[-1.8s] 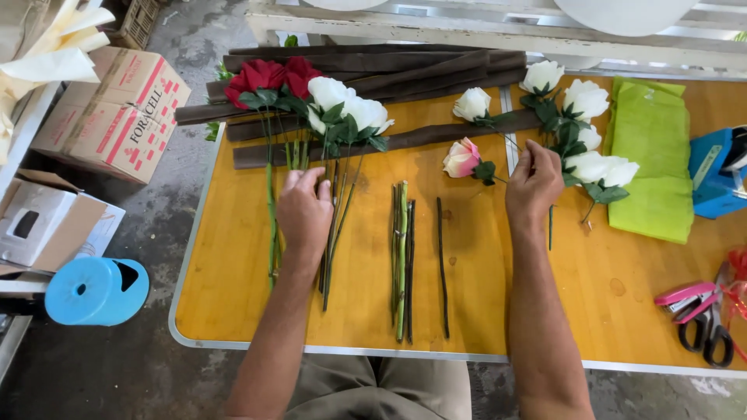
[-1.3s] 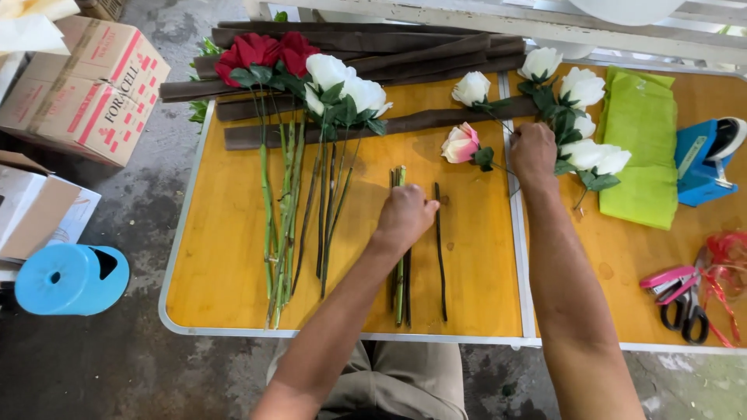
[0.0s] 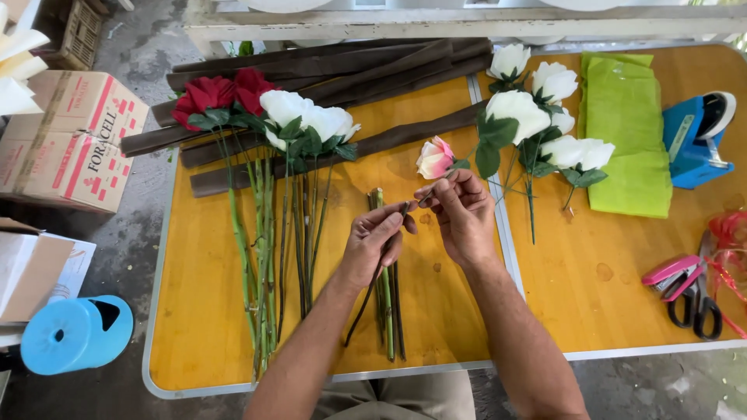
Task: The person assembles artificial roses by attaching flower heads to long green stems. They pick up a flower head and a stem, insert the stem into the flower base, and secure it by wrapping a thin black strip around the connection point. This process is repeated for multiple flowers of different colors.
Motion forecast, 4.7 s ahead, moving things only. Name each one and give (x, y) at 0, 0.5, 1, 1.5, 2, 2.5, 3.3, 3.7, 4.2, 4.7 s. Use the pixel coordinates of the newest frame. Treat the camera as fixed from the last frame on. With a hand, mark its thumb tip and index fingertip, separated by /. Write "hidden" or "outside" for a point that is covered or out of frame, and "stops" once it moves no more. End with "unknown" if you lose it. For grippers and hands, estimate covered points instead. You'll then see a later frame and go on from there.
white artificial rose: (509, 125) (516, 118) (506, 112) (449, 119) (477, 134) (463, 138) (459, 144) (465, 145) (460, 145) (457, 142)
left hand: (398, 216)/(413, 200) (405, 222)/(419, 209) (409, 223)/(422, 208) (409, 221)/(421, 212) (413, 221)/(426, 214) (411, 219)/(422, 211) stops
right hand: (443, 182)/(445, 182) (441, 185)/(444, 183) (436, 186)/(440, 189) (416, 199)/(420, 207) (441, 183)/(437, 187) (432, 183)/(428, 190) (435, 186)/(432, 191) (435, 185)/(435, 189) (433, 186)/(435, 191) (429, 184)/(428, 183)

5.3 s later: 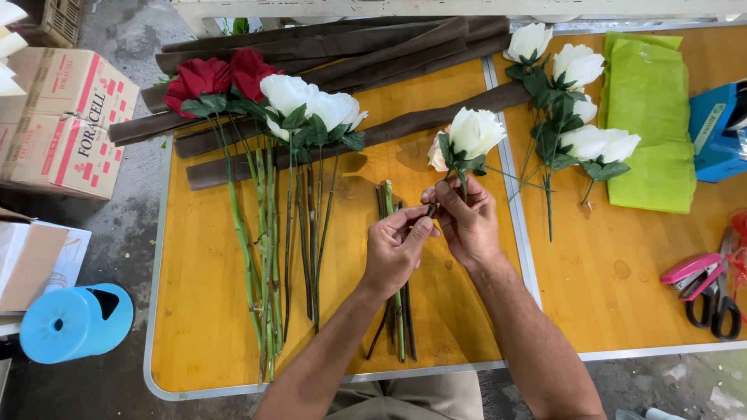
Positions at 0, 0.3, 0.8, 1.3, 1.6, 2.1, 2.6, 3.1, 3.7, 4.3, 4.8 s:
white artificial rose: (470, 140) (473, 141) (460, 144) (446, 145) (407, 116) (241, 101) (234, 148) (249, 133) (239, 136) stops
white artificial rose: (574, 70) (574, 70) (574, 70) (574, 70) (574, 70) (574, 70) (574, 70) (574, 70) (578, 68) (634, 45) (484, 89)
dark brown stem: (394, 288) (395, 288) (398, 289) (395, 288) (384, 273) (287, 263) (315, 246) (283, 265) stops
left hand: (428, 221)/(430, 210) (429, 221)/(432, 207) (428, 220)/(428, 209) (421, 220)/(420, 207) (400, 205)/(399, 188) (265, 206)/(254, 177) (279, 209)/(270, 190) (280, 213)/(278, 193) (297, 224)/(273, 202) (381, 222)/(385, 212) (377, 220)/(376, 208)
right hand: (442, 183)/(443, 188) (441, 182)/(443, 193) (436, 190)/(441, 199) (424, 193)/(428, 200) (434, 188)/(417, 189) (430, 188)/(417, 190) (421, 193)/(415, 208) (426, 191)/(420, 200) (532, 153)/(537, 159) (509, 152)/(511, 152) (433, 190)/(432, 189)

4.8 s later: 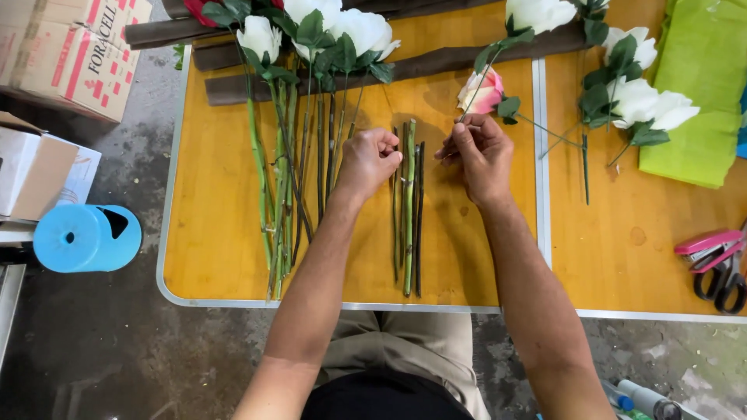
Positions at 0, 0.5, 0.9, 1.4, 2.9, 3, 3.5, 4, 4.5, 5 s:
white artificial rose: (533, 19) (572, 18) (577, 28) (557, 38) (559, 26) (560, 24) (565, 23) (585, 19) (670, 33) (697, 42)
olive brown stem: (404, 196) (404, 196) (404, 196) (404, 196) (404, 196) (404, 196) (387, 179) (405, 161) (453, 164) (479, 165)
thin dark green stem: (394, 207) (390, 200) (392, 203) (389, 200) (373, 200) stops
left hand: (395, 156)/(396, 144) (385, 143)/(391, 141) (403, 147)/(399, 146) (413, 172)/(402, 158) (380, 148)/(384, 137) (381, 146)/(386, 137) (395, 144)/(389, 146) (408, 130)/(407, 136) (444, 142)/(458, 129) (458, 158)/(472, 137)
right hand: (461, 125)/(460, 125) (474, 113)/(475, 112) (478, 111)/(478, 112) (488, 108)/(484, 110) (475, 115)/(473, 117) (476, 115)/(474, 116) (480, 112)/(477, 113) (486, 109)/(482, 108) (519, 107)/(528, 98) (523, 109)/(534, 101)

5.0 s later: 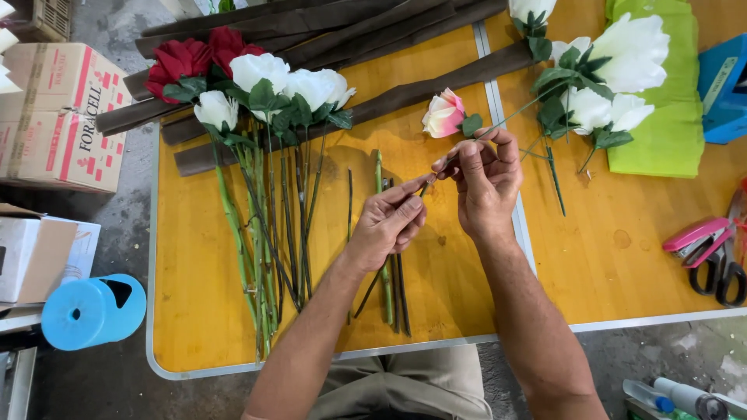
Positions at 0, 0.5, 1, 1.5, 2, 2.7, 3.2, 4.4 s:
white artificial rose: (621, 60) (626, 48) (626, 47) (572, 32) (534, 51) (520, 78) (477, 80) (458, 96)
olive brown stem: (390, 249) (385, 247) (386, 248) (385, 248) (381, 251) (379, 258) (382, 262) (386, 261)
left hand: (418, 200)/(429, 177) (417, 199)/(425, 178) (421, 203)/(428, 182) (418, 199)/(425, 182) (417, 197)/(425, 187) (419, 200)/(429, 198) (415, 197)/(427, 195) (414, 194)/(418, 192)
right hand: (471, 145)/(480, 135) (464, 146)/(473, 135) (465, 146)/(472, 138) (444, 153)/(450, 153) (437, 164)/(434, 168) (455, 141)/(453, 150) (429, 152)/(430, 164) (422, 154)/(422, 157)

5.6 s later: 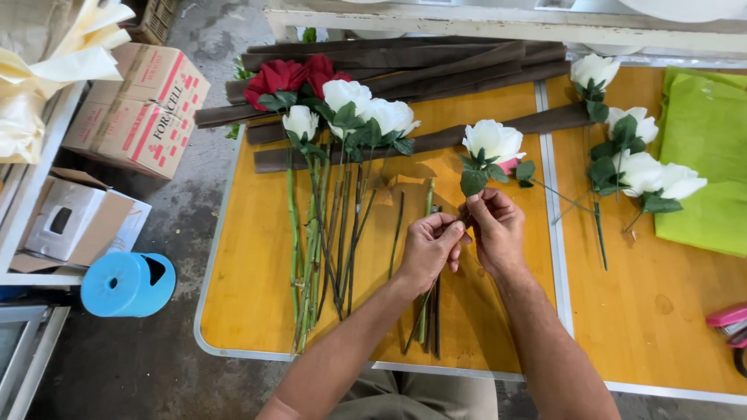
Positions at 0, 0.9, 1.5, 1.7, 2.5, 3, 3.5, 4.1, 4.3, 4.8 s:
white artificial rose: (490, 148) (327, 78) (299, 110) stops
white artificial rose: (630, 128) (630, 128) (630, 128) (630, 128) (629, 129) (670, 91) (581, 139) (587, 140) stops
olive brown stem: (432, 286) (323, 270) (313, 253) (322, 258) (319, 239) stops
thin dark green stem: (393, 254) (393, 254) (393, 254) (393, 254) (393, 254) (395, 269) (424, 261) (423, 280) (426, 282) (429, 282)
left hand: (462, 224)/(465, 227) (324, 188)/(327, 172) (321, 196)/(307, 181) (322, 192)/(303, 179) (418, 216)/(418, 207) (409, 222)/(407, 226) (439, 208)/(439, 195) (466, 233)/(476, 207) (471, 233)/(479, 210) (475, 234)/(481, 211)
right hand: (470, 195)/(471, 198) (471, 194)/(461, 198) (463, 197)/(455, 200) (462, 198)/(456, 200) (614, 181)/(621, 183) (600, 164)/(594, 165) (521, 189)/(514, 192) (511, 191)/(513, 189) stops

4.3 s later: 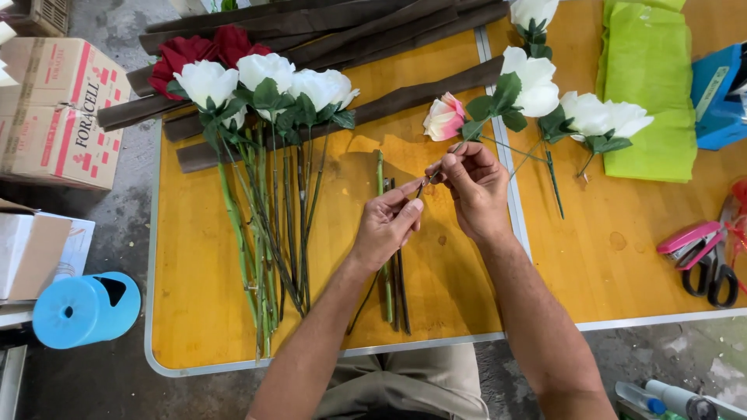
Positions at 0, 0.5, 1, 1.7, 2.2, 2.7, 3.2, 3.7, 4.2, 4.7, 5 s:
white artificial rose: (523, 87) (526, 88) (522, 83) (500, 77) (488, 87) (479, 96) (477, 101) (457, 109) (439, 116) (445, 120) (435, 122)
thin dark green stem: (383, 261) (391, 259) (392, 259) (388, 267) (388, 272) (383, 276) (383, 275) (384, 278) (379, 278) stops
left hand: (419, 204)/(425, 179) (423, 206)/(426, 180) (425, 206)/(427, 181) (425, 205)/(430, 185) (429, 210)/(435, 190) (427, 210)/(435, 190) (423, 205)/(429, 190) (421, 200)/(427, 198) (412, 195)/(419, 200) (412, 196)/(418, 197) (410, 194)/(415, 195)
right hand: (449, 157)/(453, 155) (448, 157)/(451, 155) (445, 158)/(448, 155) (439, 165)/(443, 169) (452, 154)/(445, 152) (446, 155)/(442, 162) (438, 159)/(436, 168) (432, 158)/(429, 166) (418, 165)/(417, 173) (422, 164)/(421, 166) (415, 166)/(413, 170)

